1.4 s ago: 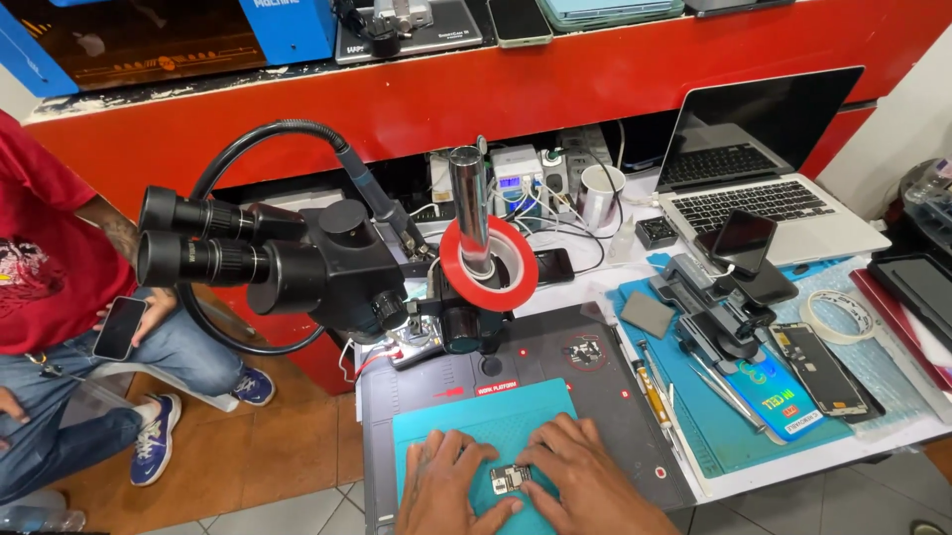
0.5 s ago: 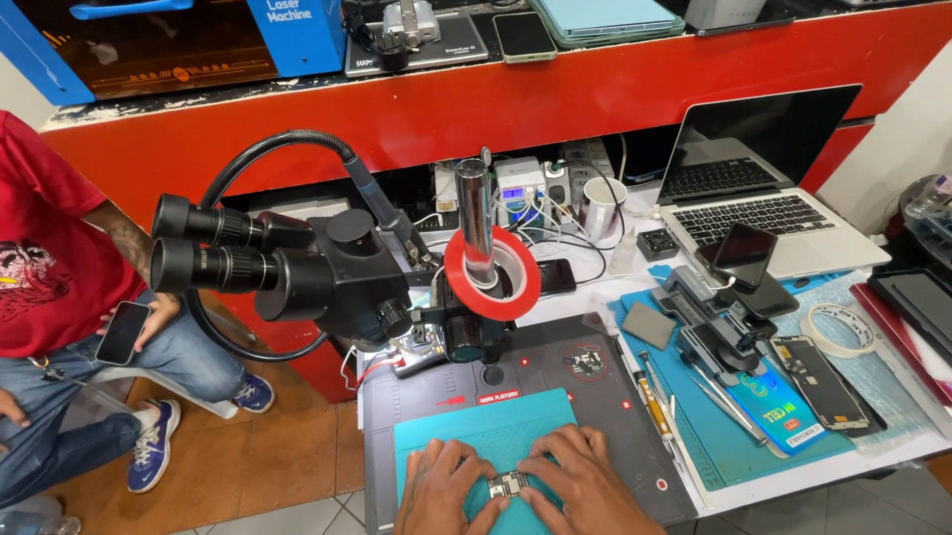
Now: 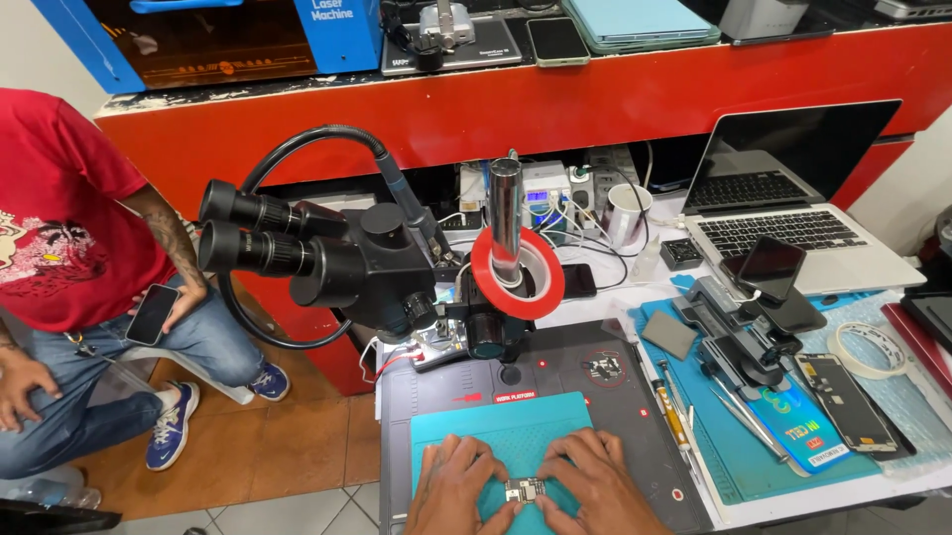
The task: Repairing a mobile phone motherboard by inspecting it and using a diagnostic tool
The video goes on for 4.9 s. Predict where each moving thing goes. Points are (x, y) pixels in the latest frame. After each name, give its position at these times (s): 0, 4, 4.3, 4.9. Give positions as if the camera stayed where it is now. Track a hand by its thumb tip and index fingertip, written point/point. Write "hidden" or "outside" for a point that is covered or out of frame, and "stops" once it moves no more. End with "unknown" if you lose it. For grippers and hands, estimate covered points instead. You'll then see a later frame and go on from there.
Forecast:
left hand: (520, 503)/(501, 480) (445, 532)/(421, 519) (530, 520)/(511, 469) (521, 514)/(506, 492)
right hand: (539, 489)/(543, 481) outside (731, 504)/outside (604, 484)/(620, 481)

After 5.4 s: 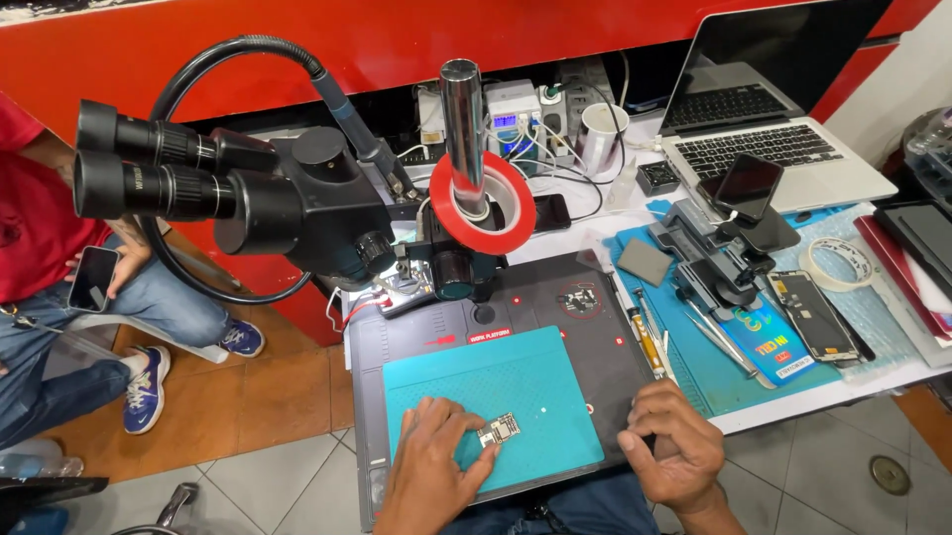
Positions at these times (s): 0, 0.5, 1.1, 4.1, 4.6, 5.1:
right hand: (623, 432)/(630, 435) (612, 433)/(624, 442) (613, 436)/(628, 446) (578, 434)/(588, 409) (577, 432)/(586, 409) (574, 437)/(582, 403)

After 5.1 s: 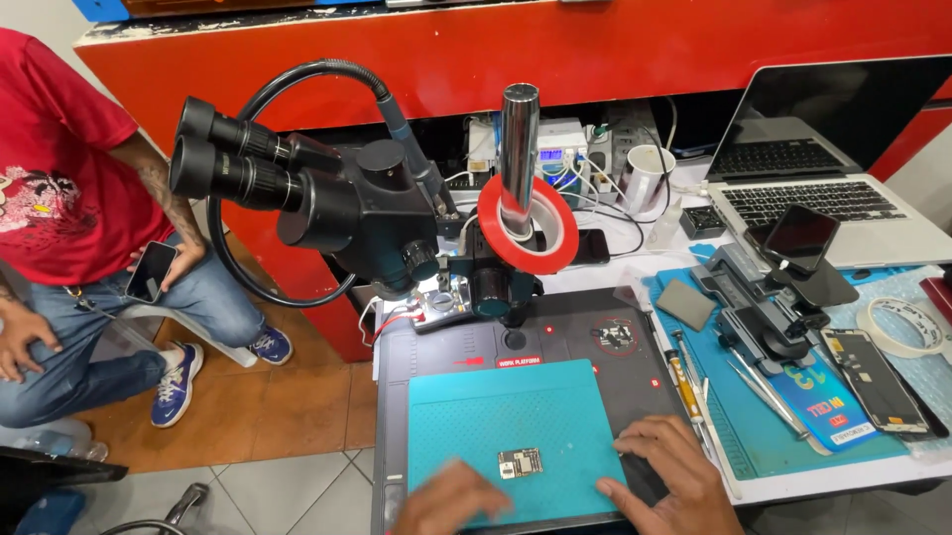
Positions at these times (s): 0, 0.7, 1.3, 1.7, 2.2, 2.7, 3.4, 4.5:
blue and gold heating platform: hidden hidden hidden hidden hidden (901, 521) (820, 492) (422, 446)
left hand: (523, 525)/(506, 476) (502, 473)/(504, 440) (498, 465)/(495, 433) (499, 466)/(498, 444) (500, 470)/(493, 440) (507, 473)/(488, 417) outside/(643, 466) (375, 436)/(408, 440)
right hand: (602, 481)/(612, 446) (536, 478)/(538, 453) (539, 479)/(537, 441) (536, 481)/(537, 439) (751, 404)/(779, 376) outside/(754, 517) (807, 534)/(907, 501) (685, 523)/(669, 458)

